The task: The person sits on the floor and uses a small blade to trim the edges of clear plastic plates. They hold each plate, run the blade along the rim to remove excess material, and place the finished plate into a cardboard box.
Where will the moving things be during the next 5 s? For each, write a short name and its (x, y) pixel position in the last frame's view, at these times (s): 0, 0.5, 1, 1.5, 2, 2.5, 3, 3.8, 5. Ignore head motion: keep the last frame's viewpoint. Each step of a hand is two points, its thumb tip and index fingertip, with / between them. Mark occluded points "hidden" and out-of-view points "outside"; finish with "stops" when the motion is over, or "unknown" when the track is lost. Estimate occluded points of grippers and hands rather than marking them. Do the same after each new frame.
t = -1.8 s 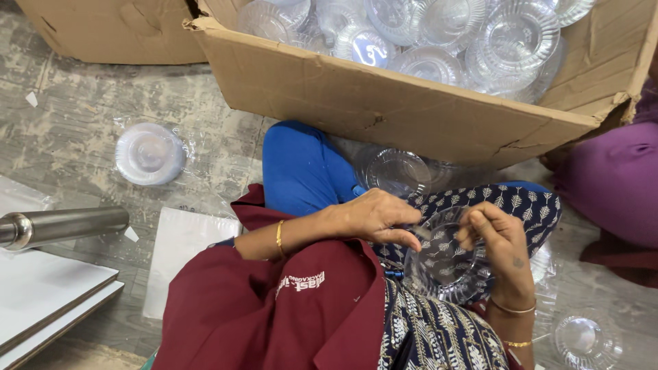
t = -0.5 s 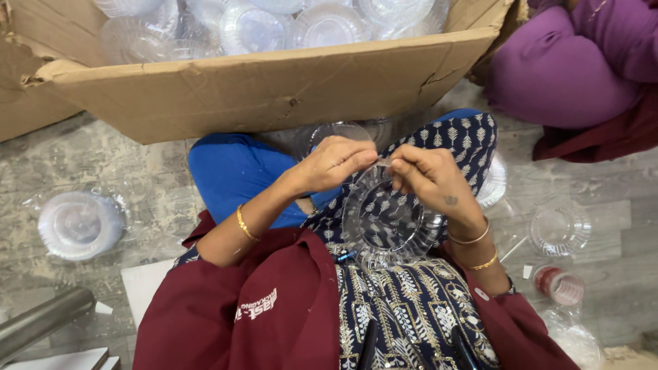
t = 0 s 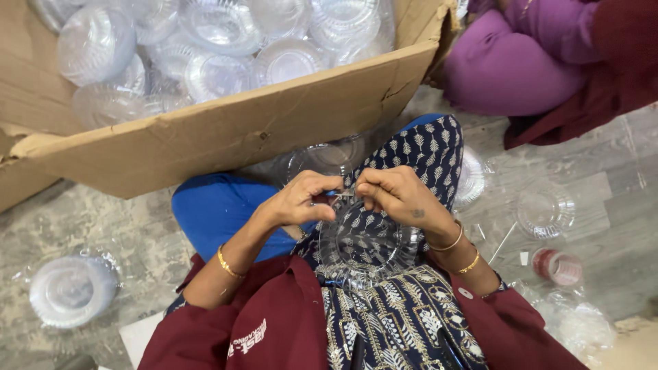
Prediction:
small blue-handled blade: (333, 193) (328, 214) (349, 178) (328, 203) (336, 187) (346, 146) (343, 176) (348, 190) (297, 175)
clear plastic plate: (367, 234) (385, 217) (377, 226) (383, 218) (380, 222) (396, 198) (399, 194) (426, 166) hidden
left hand: (339, 215)/(334, 198) (339, 226)/(320, 213) (355, 215)/(345, 182) (348, 225)/(331, 203) (347, 222)/(331, 190) (358, 191)/(346, 148) (361, 209)/(339, 176) (360, 213)/(344, 192) (315, 172)/(305, 183)
right hand: (360, 186)/(360, 194) (386, 165)/(383, 177) (373, 177)/(375, 187) (379, 168)/(379, 179) (379, 171)/(379, 181) (408, 142)/(403, 154) (411, 138)/(405, 151) (483, 114)/(470, 125) (333, 147)/(346, 138)

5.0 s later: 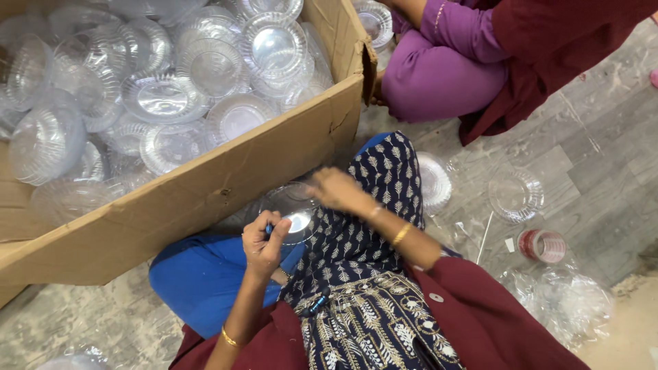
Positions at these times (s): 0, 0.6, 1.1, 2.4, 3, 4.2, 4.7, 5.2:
small blue-handled blade: (269, 228) (238, 227) (233, 225) (260, 223) (289, 206) (276, 223) (263, 226) (263, 219)
clear plastic plate: (288, 214) (281, 220) (266, 219) (272, 230) (298, 259) (285, 247) (292, 238) (274, 227)
left hand: (287, 221)/(279, 233) (253, 216)/(252, 224) (246, 207)/(236, 189) (274, 205)/(268, 182) (292, 208)/(297, 205) (290, 215)/(293, 185) (275, 211)/(278, 186) (275, 197)/(265, 175)
right hand: (303, 189)/(313, 176) (297, 200)/(298, 192) (301, 187)/(294, 176) (325, 176)/(311, 151) (335, 201)/(322, 190) (332, 195)/(318, 181) (333, 180)/(319, 168) (344, 160)/(337, 139)

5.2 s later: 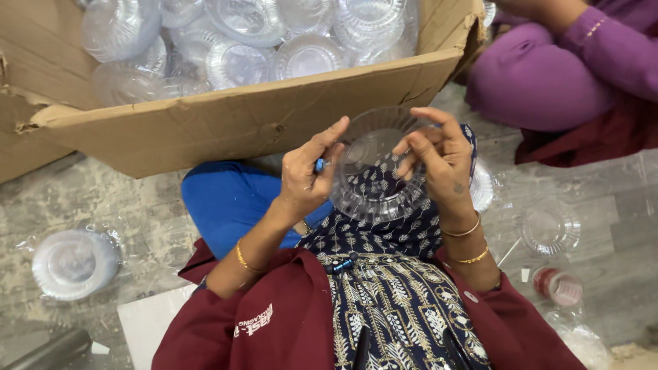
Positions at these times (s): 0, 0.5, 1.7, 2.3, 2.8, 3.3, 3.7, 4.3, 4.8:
small blue-handled blade: (320, 164) (307, 156) (368, 165) (353, 178) (359, 181) (363, 177) (357, 188) (360, 182) (358, 171)
clear plastic plate: (383, 164) (390, 158) (395, 223) (399, 222) (396, 229) (401, 225) (398, 228) (403, 220) (407, 212)
left hand: (337, 148)/(339, 121) (327, 151)/(319, 117) (369, 199)/(364, 171) (361, 216)/(350, 181) (363, 220)/(349, 187) (368, 219)/(364, 178) (366, 223)/(351, 192) (366, 233)/(357, 184) (369, 229)/(359, 175)
right hand: (414, 134)/(415, 111) (426, 126)/(423, 115) (397, 181)/(395, 183) (401, 183)/(400, 186) (398, 188)/(396, 191) (405, 184)/(402, 184) (406, 185)/(403, 185) (410, 180)/(408, 180) (418, 171)/(416, 173)

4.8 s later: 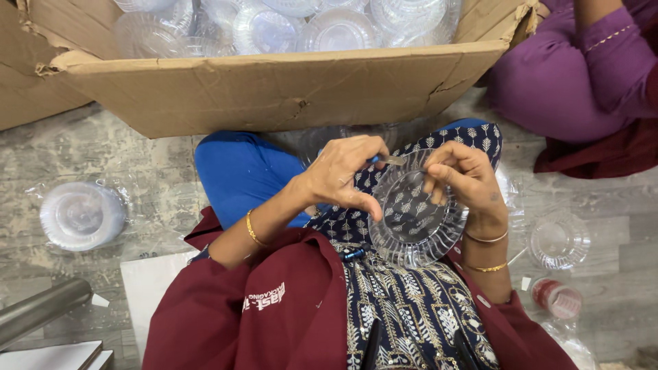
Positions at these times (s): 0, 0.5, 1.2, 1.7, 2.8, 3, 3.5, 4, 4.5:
small blue-handled blade: (375, 159) (379, 178) (380, 166) (381, 155) (381, 148) stops
clear plastic plate: (417, 208) (427, 196) (438, 174) stops
left hand: (379, 220)/(376, 163) (397, 213)/(380, 178) (403, 195)/(379, 168) (401, 188)/(381, 164) (401, 185)/(381, 155) (401, 185)/(381, 157) stops
right hand: (435, 167)/(433, 169) (447, 154)/(443, 155) (454, 135)/(447, 134) (452, 131)/(444, 131) stops

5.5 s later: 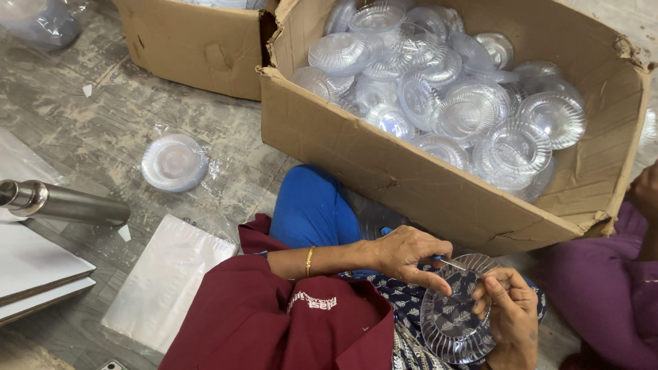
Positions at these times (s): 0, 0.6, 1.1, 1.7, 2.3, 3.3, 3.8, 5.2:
small blue-handled blade: (438, 258) (439, 256) (438, 250) (439, 249) (437, 249) (430, 248) (433, 244) (432, 238)
clear plastic plate: (465, 308) (465, 305) (465, 298) (466, 299) (463, 298) (460, 293) (463, 292) (468, 281)
left hand: (443, 297)/(433, 265) (444, 294)/(435, 264) (444, 286)/(435, 257) (446, 285)/(437, 256) (445, 285)/(434, 259) (439, 278)/(425, 253) (441, 276)/(428, 249) (438, 279)/(430, 240)
right hand: (494, 281)/(487, 277) (495, 278)/(486, 275) (494, 272)/(487, 267) (494, 271)/(487, 267) (492, 270)/(485, 268) (489, 267)/(482, 264) (489, 266)/(483, 263) (499, 261)/(494, 258)

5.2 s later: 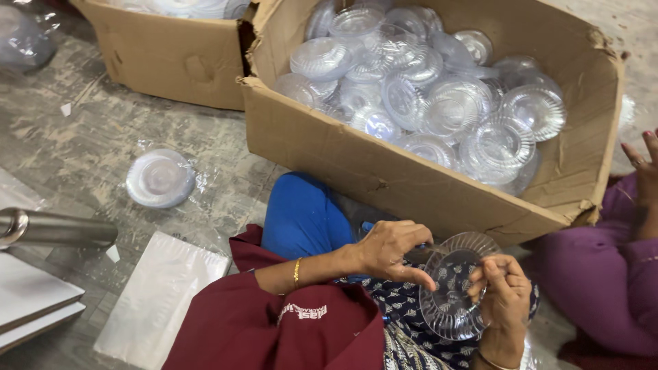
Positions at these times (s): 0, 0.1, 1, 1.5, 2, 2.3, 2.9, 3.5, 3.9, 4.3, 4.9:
small blue-handled blade: (422, 246) (425, 245) (432, 214) (439, 228) (412, 250) (434, 236) (426, 252) (428, 249) (414, 265) (446, 244) (439, 244)
clear plastic plate: (463, 286) (461, 285) (450, 283) (451, 290) (456, 292) (446, 307) (444, 315) (442, 322) (444, 321) (454, 315) (461, 312)
left hand: (430, 289)/(421, 248) (430, 286)/(419, 247) (435, 256)/(436, 215) (431, 275)/(443, 229) (417, 288)/(414, 250) (414, 288)/(437, 238) (405, 301)/(417, 253) (403, 299)/(431, 252) (408, 304)/(410, 266) (423, 292)/(448, 252) (426, 291)/(436, 254)
right hand: (493, 264)/(487, 261) (491, 263)/(487, 260) (494, 262)/(488, 261) (492, 268)/(487, 267) (497, 270)/(490, 269) (480, 277)/(473, 276) (475, 281)/(469, 280) (467, 288)/(464, 290) (471, 286)/(465, 287) (475, 281)/(469, 280) (481, 275)/(474, 273)

